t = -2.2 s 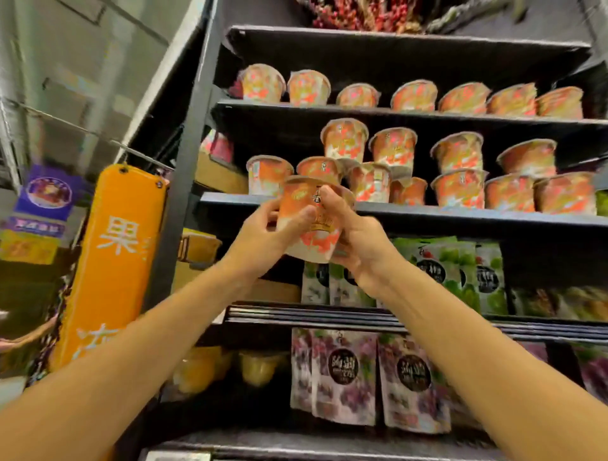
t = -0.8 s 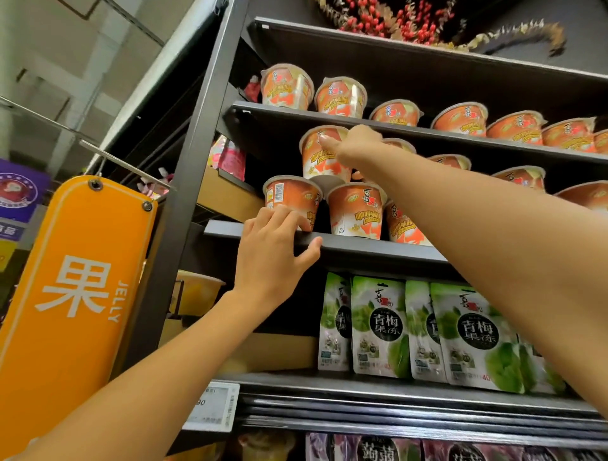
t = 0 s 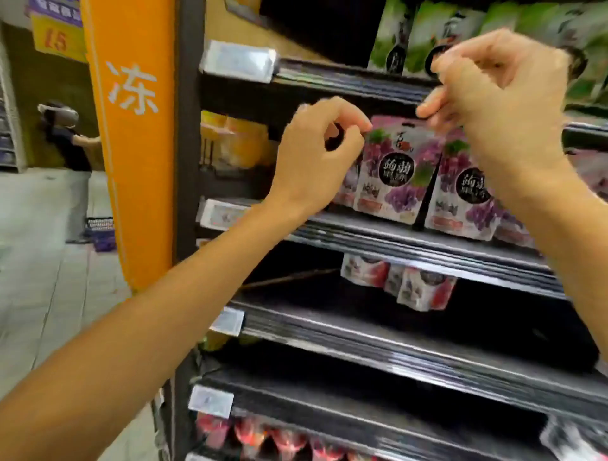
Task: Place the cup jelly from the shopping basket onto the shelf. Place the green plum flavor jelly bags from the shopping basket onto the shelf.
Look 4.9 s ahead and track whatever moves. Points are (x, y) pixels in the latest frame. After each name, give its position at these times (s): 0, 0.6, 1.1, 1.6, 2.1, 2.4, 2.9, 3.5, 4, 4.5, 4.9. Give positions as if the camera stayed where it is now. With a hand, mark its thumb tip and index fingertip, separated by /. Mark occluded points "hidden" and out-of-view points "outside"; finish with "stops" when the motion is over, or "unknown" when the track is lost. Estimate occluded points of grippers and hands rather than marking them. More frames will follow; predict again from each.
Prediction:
green plum jelly bag: hidden hidden hidden hidden outside outside outside outside outside (602, 373) outside
left hand: (352, 129)/(365, 129) outside outside outside outside outside outside outside outside (581, 407)/(551, 366) outside
right hand: (441, 62)/(431, 67) outside outside outside outside outside outside outside outside outside outside

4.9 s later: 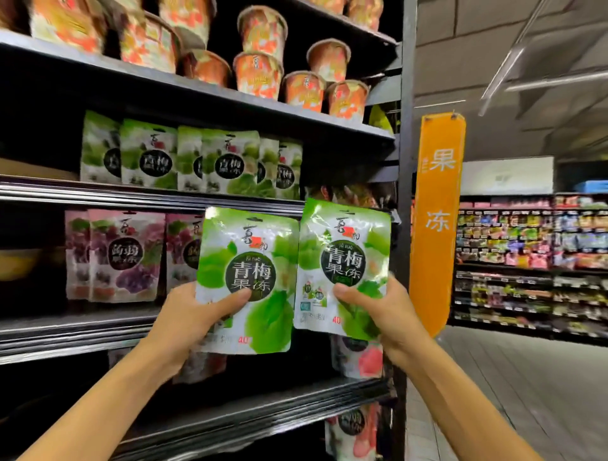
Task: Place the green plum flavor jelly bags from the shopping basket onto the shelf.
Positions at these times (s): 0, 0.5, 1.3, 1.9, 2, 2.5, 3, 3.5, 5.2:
green plum jelly bag: (342, 269) (372, 181) (359, 172) (379, 164) stops
green plum jelly bag: (247, 280) (298, 224) (321, 211) (335, 188) (338, 182) (335, 164) (340, 170) (340, 176) (340, 176)
left hand: (247, 295)/(245, 286) (302, 232)/(297, 231) (326, 216)/(321, 215) (339, 189)/(332, 194) (341, 179)/(331, 187) (334, 178)/(334, 167) (345, 196)/(345, 191) (345, 199)/(347, 193) outside
right hand: (336, 290)/(349, 267) (362, 186)/(375, 185) (357, 195)/(368, 189) (375, 175)/(381, 178) (359, 173)/(351, 187) (336, 168)/(347, 170) (359, 186)/(363, 179) (367, 185)/(365, 178) outside

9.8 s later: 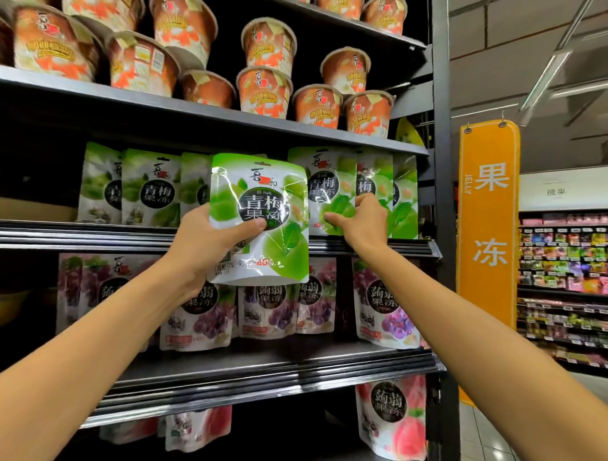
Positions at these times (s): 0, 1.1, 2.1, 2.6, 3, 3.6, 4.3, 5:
green plum jelly bag: (325, 188) (342, 179) stops
green plum jelly bag: (259, 220) (297, 181) (266, 182) stops
left hand: (263, 223)/(254, 214) (301, 212)/(302, 198) (294, 233)/(295, 221) (225, 288)/(237, 276) outside unknown
right hand: (325, 210)/(354, 205) (302, 183)/(321, 185) (306, 208)/(329, 198) (284, 263)/(289, 267) outside unknown

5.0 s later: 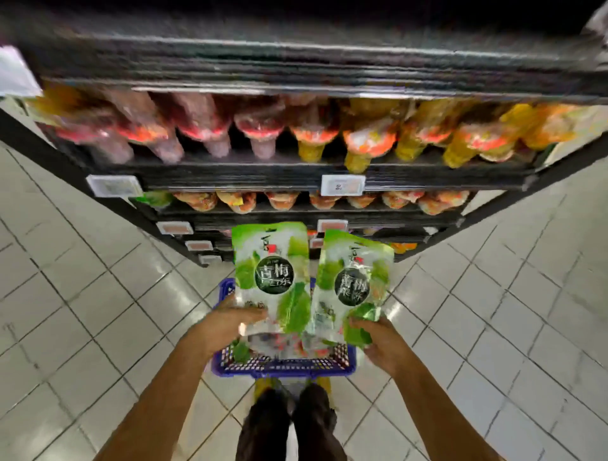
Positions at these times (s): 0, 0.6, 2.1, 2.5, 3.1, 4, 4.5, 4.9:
green plum jelly bag: (350, 287) (595, 26) hidden hidden hidden hidden hidden hidden
right hand: (345, 324)/(346, 313) (444, 192)/(447, 116) unknown

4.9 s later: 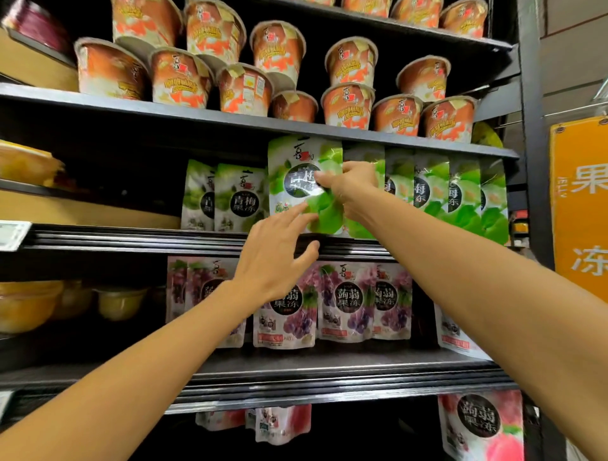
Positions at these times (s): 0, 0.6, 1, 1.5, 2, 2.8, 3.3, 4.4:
left hand: (317, 239)/(317, 211) (320, 247)/(317, 217) (302, 263)/(309, 241) outside unknown
right hand: (309, 172)/(334, 169) (330, 198)/(343, 193) (334, 219)/(340, 215) outside unknown

